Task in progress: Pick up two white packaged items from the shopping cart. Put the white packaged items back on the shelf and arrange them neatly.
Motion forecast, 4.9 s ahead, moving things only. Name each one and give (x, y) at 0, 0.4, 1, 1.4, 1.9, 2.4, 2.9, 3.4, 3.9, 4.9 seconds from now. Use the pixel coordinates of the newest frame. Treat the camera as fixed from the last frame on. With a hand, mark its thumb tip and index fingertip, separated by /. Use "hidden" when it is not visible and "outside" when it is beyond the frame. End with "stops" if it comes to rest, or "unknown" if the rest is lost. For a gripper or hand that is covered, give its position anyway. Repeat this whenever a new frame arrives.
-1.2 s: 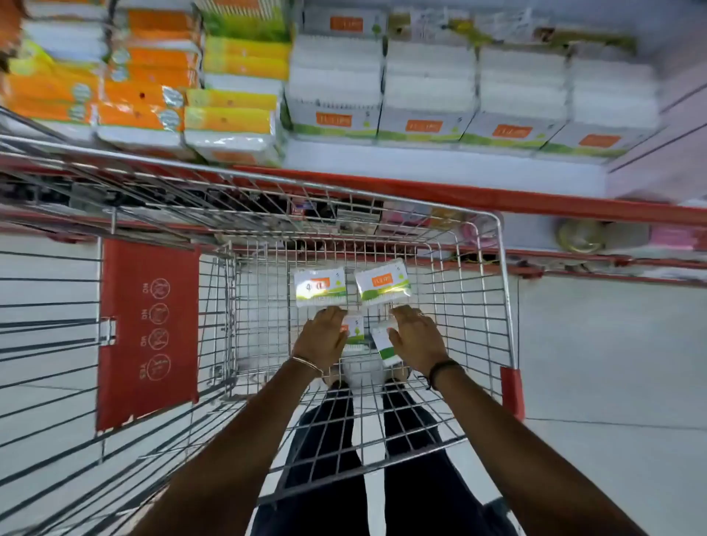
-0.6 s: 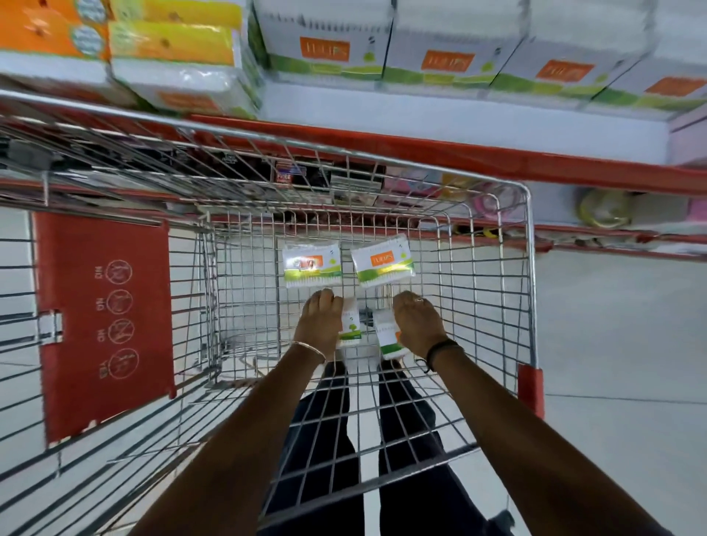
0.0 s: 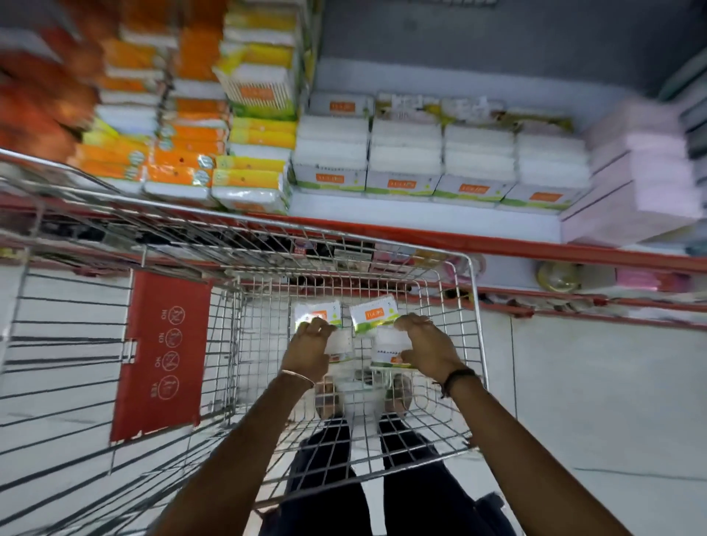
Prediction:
white Tulips cotton swab pack: (333, 345) (336, 277) (333, 191) (336, 191) (327, 190) stops
white Tulips cotton swab pack: (393, 347) (419, 279) (398, 197) (395, 197) (401, 200) stops
white Tulips cotton swab pack: (317, 315) (317, 315) (317, 315) (317, 315) (317, 315) (324, 313) (328, 329) (354, 295) (478, 230) (491, 209)
white Tulips cotton swab pack: (374, 313) (374, 313) (374, 313) (374, 313) (374, 313) (365, 315) (372, 328) (418, 297) (543, 225) (546, 215)
left hand: (322, 354)/(333, 325) (319, 302)/(331, 260) (315, 217)/(333, 174) (311, 211)/(337, 178) (319, 294)/(321, 283) (314, 323)/(317, 287) (316, 334)/(325, 310) (336, 306)/(351, 269) (445, 243)/(474, 193) (462, 218)/(494, 181)
right hand: (400, 357)/(395, 323) (429, 290)/(423, 249) (409, 210)/(402, 172) (409, 210)/(397, 176) (369, 297)/(370, 274) (373, 329)/(367, 291) (385, 333)/(376, 304) (431, 311)/(421, 272) (559, 241)/(549, 195) (562, 228)/(548, 190)

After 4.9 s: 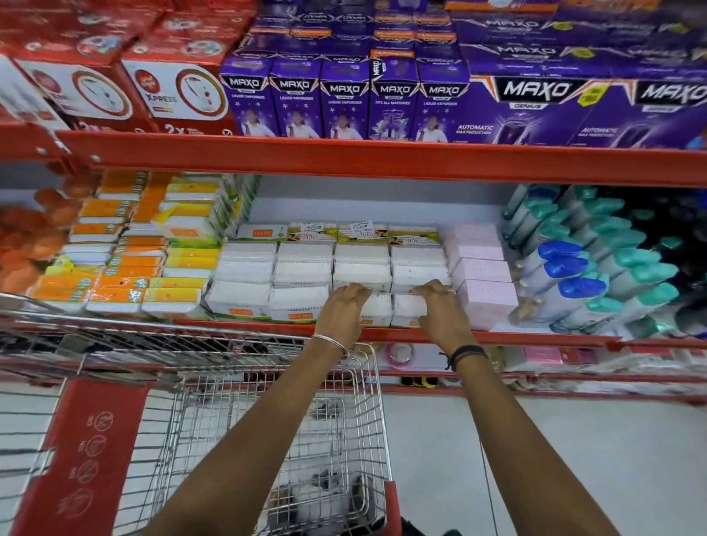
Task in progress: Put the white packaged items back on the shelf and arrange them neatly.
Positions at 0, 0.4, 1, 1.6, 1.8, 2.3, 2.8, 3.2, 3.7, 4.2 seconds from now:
left hand: (345, 317)/(368, 287) (358, 308)/(340, 321) (358, 290)/(353, 308) (235, 300)/(229, 322) (238, 294)/(232, 309) (242, 293)/(236, 307) (237, 288)/(235, 306) (244, 266)/(243, 263) (258, 268)/(258, 243) (262, 267)/(259, 242)
right hand: (428, 320)/(415, 290) (423, 310)/(422, 325) (427, 296)/(434, 310) (316, 309)/(317, 315) (301, 300)/(304, 306) (301, 298)/(311, 308) (306, 289)/(314, 303) (293, 264)/(314, 252) (278, 265)/(286, 244) (280, 261)/(287, 242)

